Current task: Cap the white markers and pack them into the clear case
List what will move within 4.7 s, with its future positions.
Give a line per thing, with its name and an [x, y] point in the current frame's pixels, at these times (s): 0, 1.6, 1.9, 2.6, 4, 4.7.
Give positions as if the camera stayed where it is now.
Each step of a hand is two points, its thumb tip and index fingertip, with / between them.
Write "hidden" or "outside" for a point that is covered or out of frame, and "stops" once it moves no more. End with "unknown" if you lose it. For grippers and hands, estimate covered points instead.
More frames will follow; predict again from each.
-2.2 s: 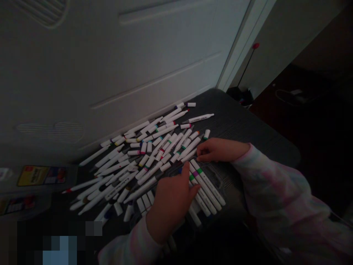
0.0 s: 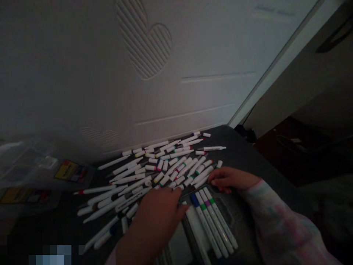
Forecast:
left hand: [184, 206]/[183, 197] [146, 183]/[153, 181] [147, 184]/[149, 186] [149, 186]/[149, 184] [149, 184]/[149, 177] [151, 183]/[149, 176]

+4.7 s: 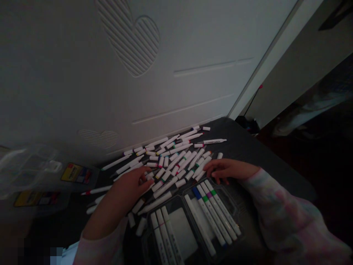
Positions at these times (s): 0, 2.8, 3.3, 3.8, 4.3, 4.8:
right hand: [211, 177]/[204, 172] [216, 151]/[217, 152] [214, 151]/[217, 151] [214, 151]/[216, 151] stops

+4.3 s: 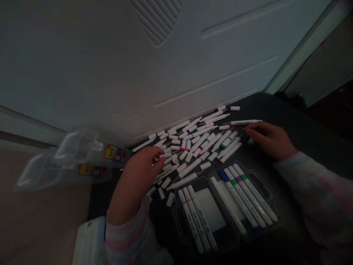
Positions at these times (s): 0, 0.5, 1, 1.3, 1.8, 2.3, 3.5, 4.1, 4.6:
left hand: [164, 158]/[164, 156] [175, 163]/[177, 158] [176, 160]/[177, 155] [177, 159]/[177, 155] [175, 159]/[173, 153] [174, 158]/[172, 153] [166, 157]/[163, 154] [167, 157]/[164, 154] [169, 157]/[166, 154]
right hand: [246, 132]/[244, 131] [246, 132]/[244, 132] [245, 134]/[243, 133] [241, 141]/[239, 141] [244, 140]/[238, 142] [247, 133]/[240, 134] [250, 130]/[244, 130] stops

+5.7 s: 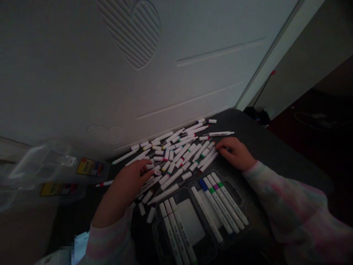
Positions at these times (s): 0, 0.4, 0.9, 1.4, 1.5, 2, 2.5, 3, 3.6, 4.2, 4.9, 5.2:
white marker cap with green end: [142, 209] [142, 209] [142, 209] [142, 209] [142, 209] [142, 209] [142, 209] [142, 214] [136, 214] [123, 209] [116, 220] [93, 239]
left hand: [153, 170]/[152, 165] [153, 170]/[152, 164] [153, 170]/[152, 165] [153, 168]/[153, 162] [153, 168]/[153, 161] [151, 194]/[152, 186] [142, 225]/[145, 215] [142, 217]/[145, 209] [138, 219]/[133, 203] [126, 213]/[122, 204] [116, 224]/[115, 216] [100, 233]/[103, 229]
right hand: [220, 148]/[216, 150] [218, 148]/[213, 147] [216, 152]/[211, 152] [211, 156]/[205, 156] [211, 157]/[204, 157] [213, 155]/[207, 156] [214, 155]/[209, 155] [215, 154]/[210, 154] stops

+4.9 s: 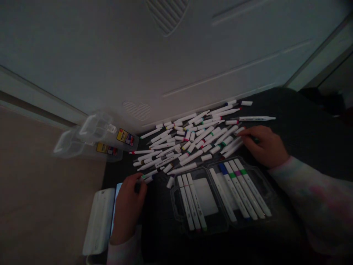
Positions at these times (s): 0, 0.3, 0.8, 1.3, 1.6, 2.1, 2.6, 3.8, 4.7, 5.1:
white marker cap with green end: [143, 178] [128, 185] [136, 180] [146, 174] [152, 170] [155, 167] [152, 172] [155, 168] stops
left hand: [143, 181]/[142, 176] [132, 184]/[134, 182] [150, 180]/[147, 171] [155, 177]/[151, 168] [162, 166]/[159, 161] [154, 162]/[159, 152] [152, 159]/[158, 166] [155, 165]/[161, 160] stops
right hand: [243, 137]/[237, 136] [244, 137]/[238, 137] [243, 137]/[237, 136] [243, 138]/[237, 137] [245, 136]/[238, 136] [258, 110]/[250, 109] [246, 82]/[240, 82] [207, 126]/[205, 127] [202, 130]/[200, 130] [203, 131]/[199, 130]

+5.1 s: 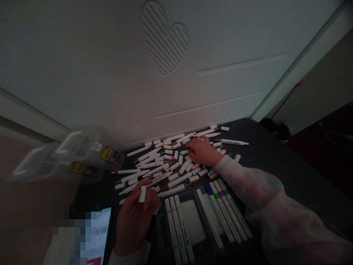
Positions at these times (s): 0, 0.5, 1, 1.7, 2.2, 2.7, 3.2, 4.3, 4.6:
white marker cap with green end: [143, 194] [142, 194] [141, 195] [142, 194] [141, 192] [109, 195] [88, 198] [108, 193] [109, 191]
left hand: [143, 188]/[149, 183] [142, 188]/[149, 183] [141, 189]/[149, 184] [142, 189]/[148, 184] [140, 190]/[144, 182] [103, 199]/[113, 186] [85, 203]/[89, 192] [106, 197]/[106, 195] [107, 195]/[107, 192]
right hand: [191, 152]/[187, 150] [190, 152]/[186, 152] [196, 147]/[193, 151] [204, 146]/[201, 147] [211, 142]/[209, 142] [208, 143]/[206, 143] [207, 142]/[206, 141] [209, 140]/[207, 138] [209, 140]/[207, 138]

